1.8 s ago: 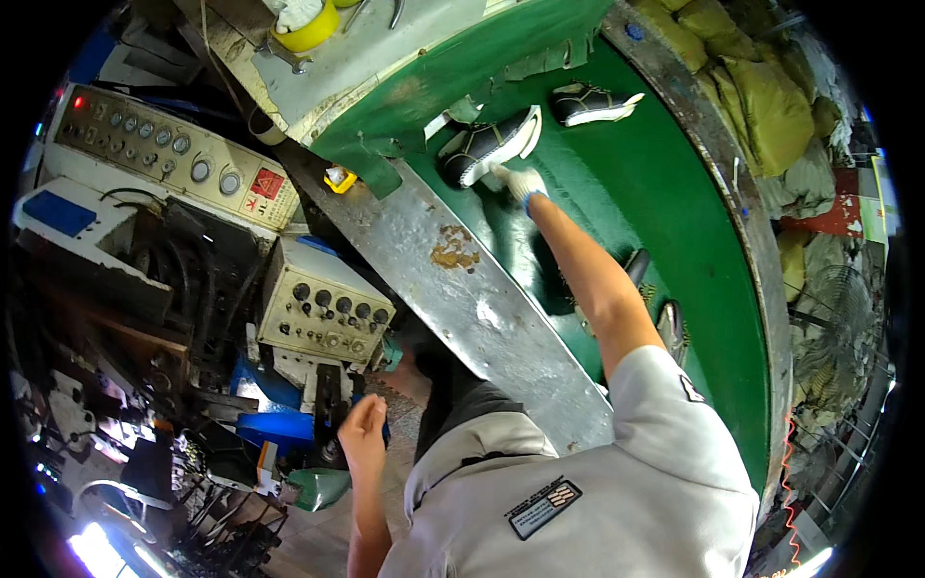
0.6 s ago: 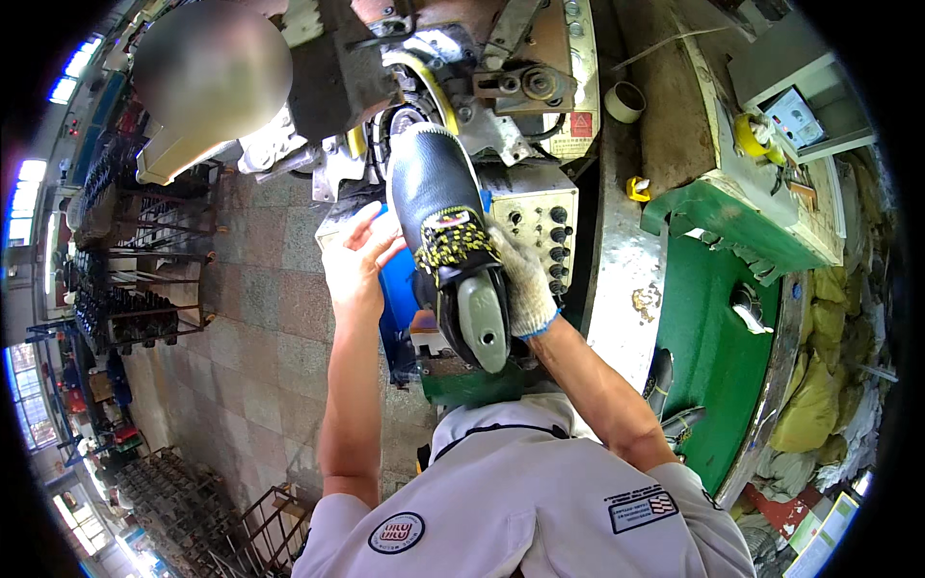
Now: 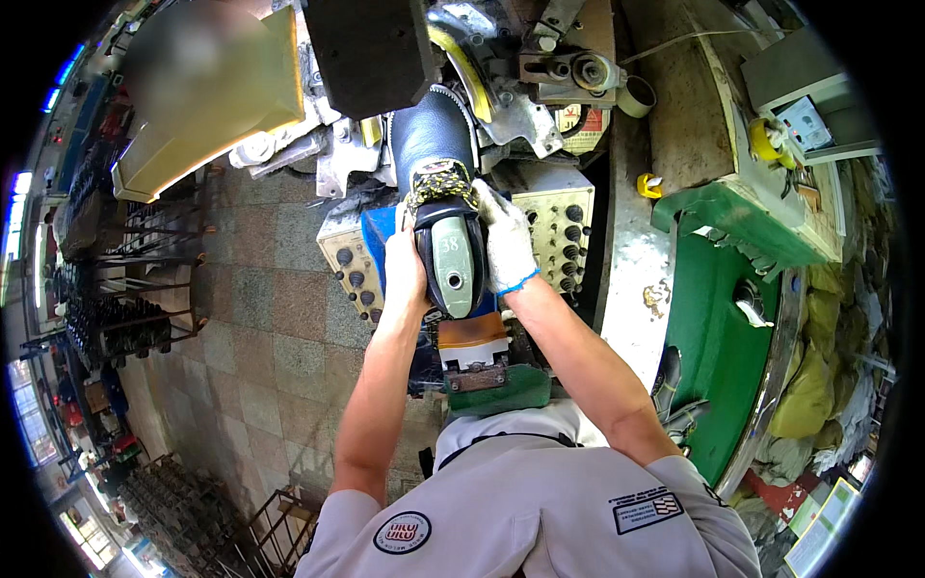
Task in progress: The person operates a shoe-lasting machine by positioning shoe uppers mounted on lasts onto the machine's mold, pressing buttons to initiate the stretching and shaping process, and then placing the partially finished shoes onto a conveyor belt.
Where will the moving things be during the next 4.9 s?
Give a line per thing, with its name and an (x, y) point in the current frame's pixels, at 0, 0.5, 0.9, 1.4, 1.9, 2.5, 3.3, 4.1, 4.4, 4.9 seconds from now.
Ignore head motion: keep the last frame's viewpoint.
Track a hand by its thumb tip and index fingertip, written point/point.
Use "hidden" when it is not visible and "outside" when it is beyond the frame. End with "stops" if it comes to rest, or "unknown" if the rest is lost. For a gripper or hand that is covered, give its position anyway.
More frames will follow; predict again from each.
black shoe with yellow laces on a last: (442, 202) (438, 208) (439, 229) (439, 229) (439, 229) hidden hidden hidden hidden hidden
black shoe with yellow laces on a last: hidden hidden (432, 301) (373, 386) (679, 386) (700, 408) (727, 422) hidden hidden hidden
black shoe with yellow laces on a last: (750, 303) (750, 303) (750, 303) (750, 303) (750, 303) (750, 303) (725, 318) (473, 254) (446, 206) (441, 203)
left hand: (405, 222)/(430, 209) (415, 257)/(428, 257) (454, 320)/(435, 311) (367, 409)/(374, 379) (648, 337)/(643, 322) (642, 341)/(630, 338) (659, 300)/(648, 291) (393, 215)/(394, 209) (389, 185)/(387, 175) (402, 210)/(434, 205)
right hand: (478, 188)/(462, 182) (518, 239)/(510, 228) (613, 306)/(606, 297) (601, 332)/(551, 290) (681, 348)/(675, 303) (714, 358)/(716, 370) (723, 343)/(707, 316) (513, 243)/(486, 228) (480, 193)/(464, 185) (478, 188)/(462, 184)

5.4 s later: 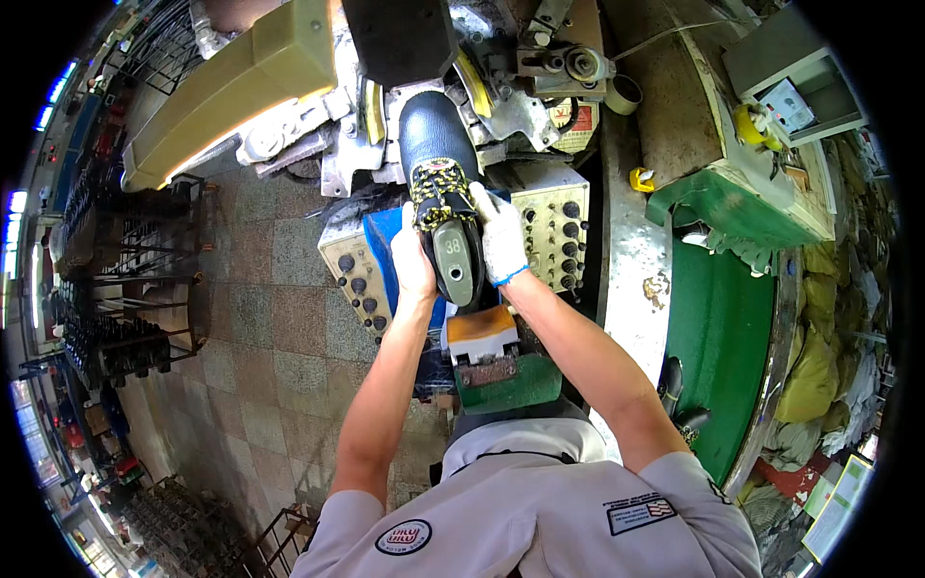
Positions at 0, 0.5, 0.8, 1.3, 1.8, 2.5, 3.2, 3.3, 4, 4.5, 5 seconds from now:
black shoe with yellow laces on a last: hidden hidden (440, 318) (524, 295) (626, 355) (696, 393) stops
black shoe with yellow laces on a last: (442, 199) (448, 222) (448, 222) (448, 222) (448, 222) hidden hidden hidden hidden hidden hidden
black shoe with yellow laces on a last: (699, 236) (699, 236) (699, 236) (699, 236) (699, 236) (695, 242) (608, 289) (569, 280) (454, 198) (444, 200) (446, 198)
left hand: (409, 212)/(437, 203) (459, 324)/(449, 312) (459, 334)/(442, 321) (549, 411)/(513, 371) (703, 344)/(691, 336) (576, 382)/(569, 374) (543, 253)/(529, 231) (496, 247)/(489, 228) (414, 205)/(433, 199) (409, 199)/(446, 201) (420, 202)/(461, 199)
right hand: (475, 191)/(461, 190) (636, 305)/(624, 293) (624, 287)/(614, 269) (595, 348)/(573, 287) (714, 349)/(697, 336) (682, 224)/(691, 246) (616, 280)/(580, 266) (587, 271)/(549, 254) (484, 186)/(468, 183) (486, 185)/(466, 187) (494, 181)/(481, 187)

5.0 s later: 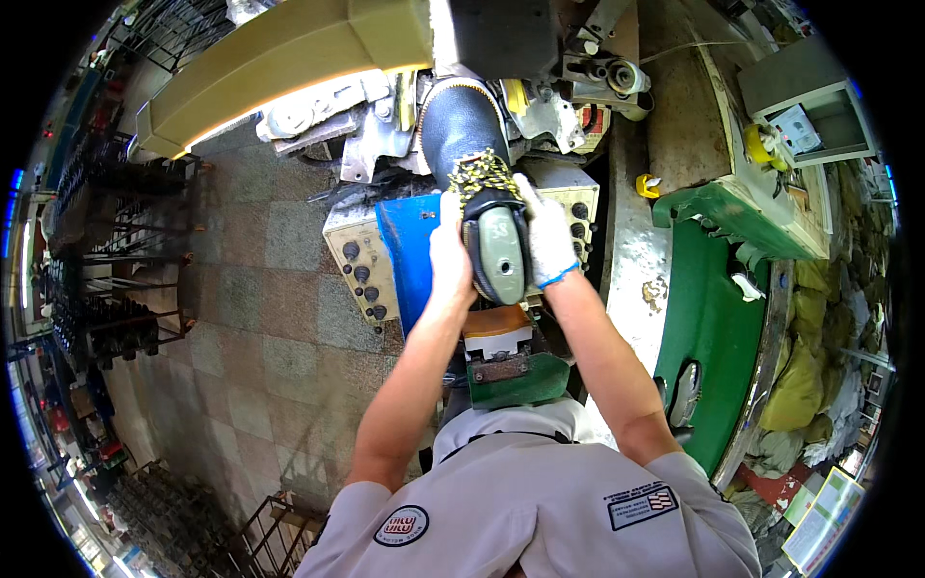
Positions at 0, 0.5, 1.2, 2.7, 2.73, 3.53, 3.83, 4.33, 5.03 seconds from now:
black shoe with yellow laces on a last: hidden hidden hidden (686, 373) (693, 378) (733, 380) (717, 381) (704, 382) (705, 382)
black shoe with yellow laces on a last: (477, 192) (472, 191) (474, 190) (460, 202) stops
left hand: (441, 194)/(482, 193) (435, 189)/(475, 193) (431, 191)/(473, 189) (602, 300)/(606, 280) (627, 298)/(628, 285) (737, 323)/(725, 329) (722, 326)/(710, 335) (716, 335)/(696, 347) (713, 350)/(703, 343)
right hand: (518, 178)/(501, 182) (513, 179)/(493, 184) (509, 182)/(492, 192) (710, 311)/(655, 264) (715, 315)/(663, 270) (731, 347)/(703, 312) (720, 356)/(694, 322) (704, 349)/(687, 325) (705, 347)/(689, 327)

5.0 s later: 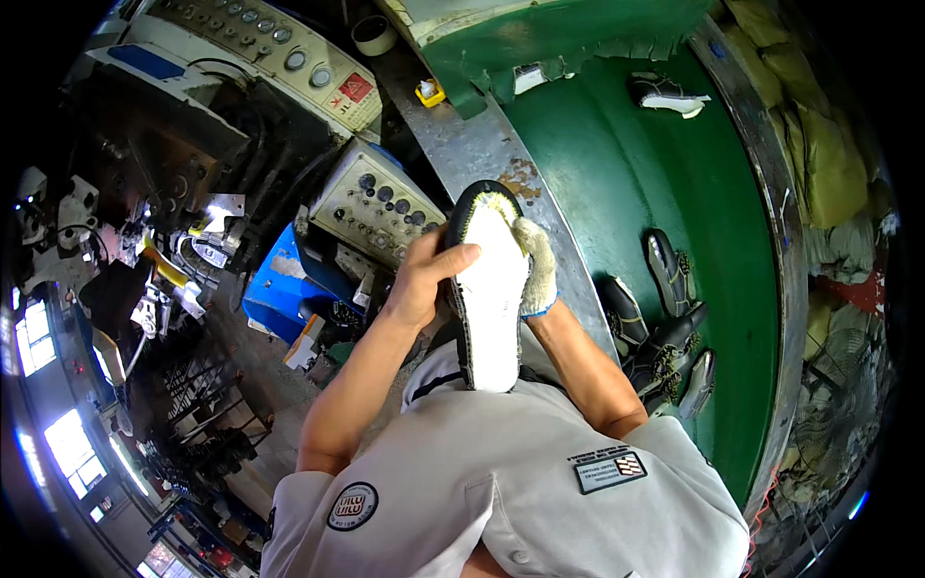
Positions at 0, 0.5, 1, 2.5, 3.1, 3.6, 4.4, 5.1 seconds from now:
black shoe with yellow laces on a last: (487, 286) (563, 264) hidden hidden hidden hidden hidden hidden
black shoe with yellow laces on a last: (332, 315) (332, 315) (332, 315) (359, 273) (643, 251) (647, 239) (640, 255) (640, 255)
black shoe with yellow laces on a last: (666, 95) (666, 95) (666, 95) (666, 95) (666, 95) (666, 95) (659, 115) (305, 272)
left hand: (467, 239)/(483, 229) (482, 297)/(469, 263) (301, 339)/(296, 337) (258, 309)/(290, 236) (338, 254)/(334, 244) (322, 316)/(311, 312) (327, 319)/(320, 319) (267, 252)/(272, 255)
right hand: (519, 222)/(480, 216) (586, 203)/(561, 203) (574, 253)/(584, 237) (388, 294)/(376, 294) (664, 278)/(671, 264) (646, 259)/(651, 268) (658, 131)/(648, 122) (323, 249)/(324, 232)

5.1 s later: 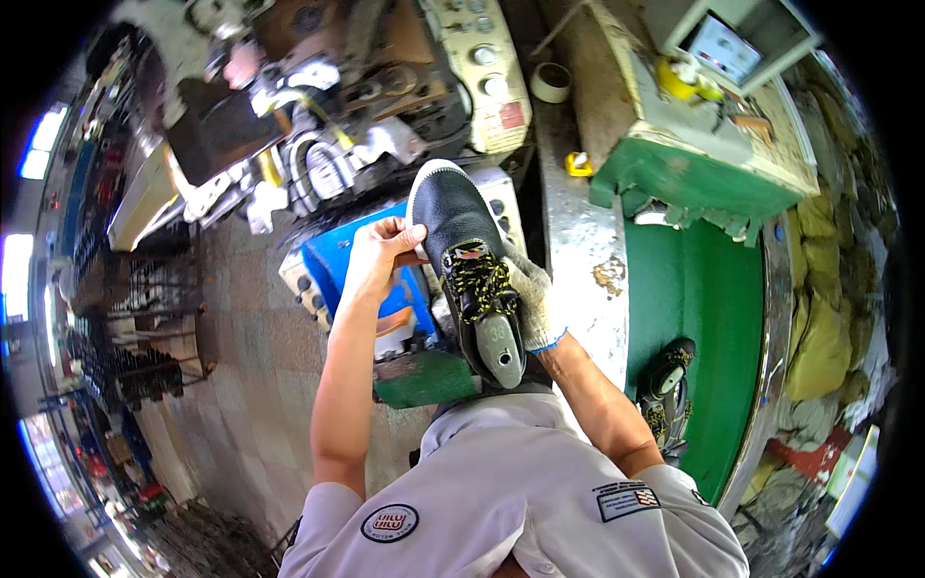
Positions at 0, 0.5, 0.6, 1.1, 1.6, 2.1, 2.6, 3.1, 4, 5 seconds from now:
black shoe with yellow laces on a last: (467, 272) (348, 233) (337, 229) (335, 222) (341, 223) (339, 223) (316, 248) (312, 263) (334, 228) hidden
black shoe with yellow laces on a last: (653, 217) (653, 217) (653, 217) (653, 217) (653, 217) (653, 217) (653, 217) (642, 222) (505, 278) (325, 228)
left hand: (422, 226)/(420, 231) (306, 233)/(301, 216) (301, 230)/(296, 215) (310, 222)/(343, 215) (316, 226)/(347, 220) (308, 271)/(314, 260) (334, 251)/(318, 238) (314, 269)/(300, 262) (352, 246)/(317, 226) (315, 237)/(331, 227)
right hand: (504, 262)/(490, 243) (375, 214)/(375, 201) (365, 206)/(364, 196) (360, 196)/(356, 200) (368, 205)/(365, 208) (552, 263)/(542, 253) (625, 284)/(619, 289) (643, 211)/(651, 229) (547, 268)/(520, 265) (361, 202)/(353, 204)

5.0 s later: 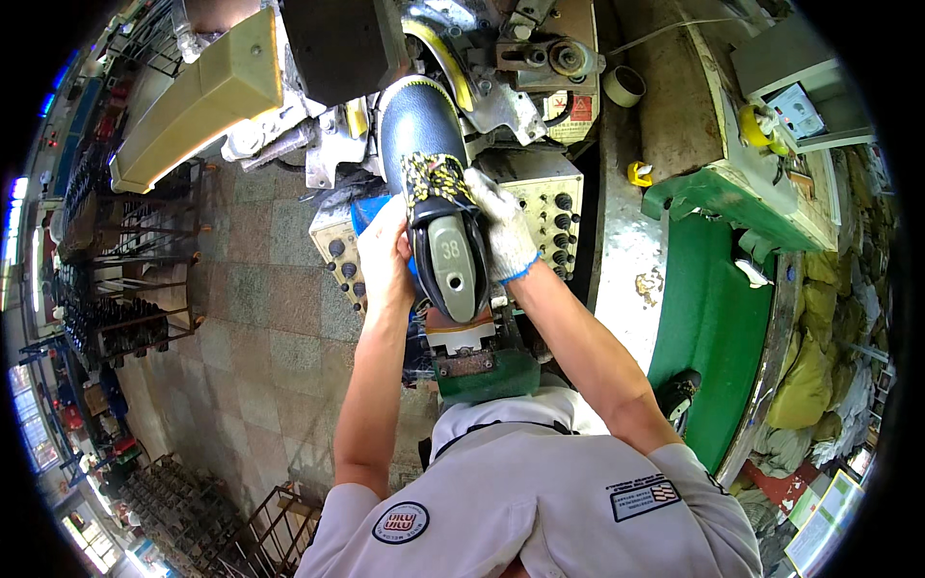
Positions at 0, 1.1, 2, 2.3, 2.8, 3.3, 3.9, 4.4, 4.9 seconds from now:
black shoe with yellow laces on a last: hidden (421, 301) (358, 384) (526, 354) (649, 356) hidden hidden (682, 410) (682, 410)
black shoe with yellow laces on a last: (752, 270) (752, 270) (752, 270) (752, 270) (752, 270) (752, 270) (747, 285) (676, 288) (490, 247)
left hand: (397, 203)/(412, 194) (413, 318)/(399, 316) (348, 420)/(347, 349) (472, 347)/(494, 314) (684, 319)/(653, 321) (594, 331)/(584, 324) (572, 365)/(562, 363) (647, 240)/(633, 229) (430, 207)/(421, 195)
right hand: (471, 175)/(452, 173) (598, 282)/(587, 270) (579, 342)/(501, 295) (574, 335)/(530, 292) (683, 331)/(671, 319) (714, 311)/(710, 324) (742, 277)/(737, 276) (688, 304)/(664, 278) (528, 239)/(512, 210)

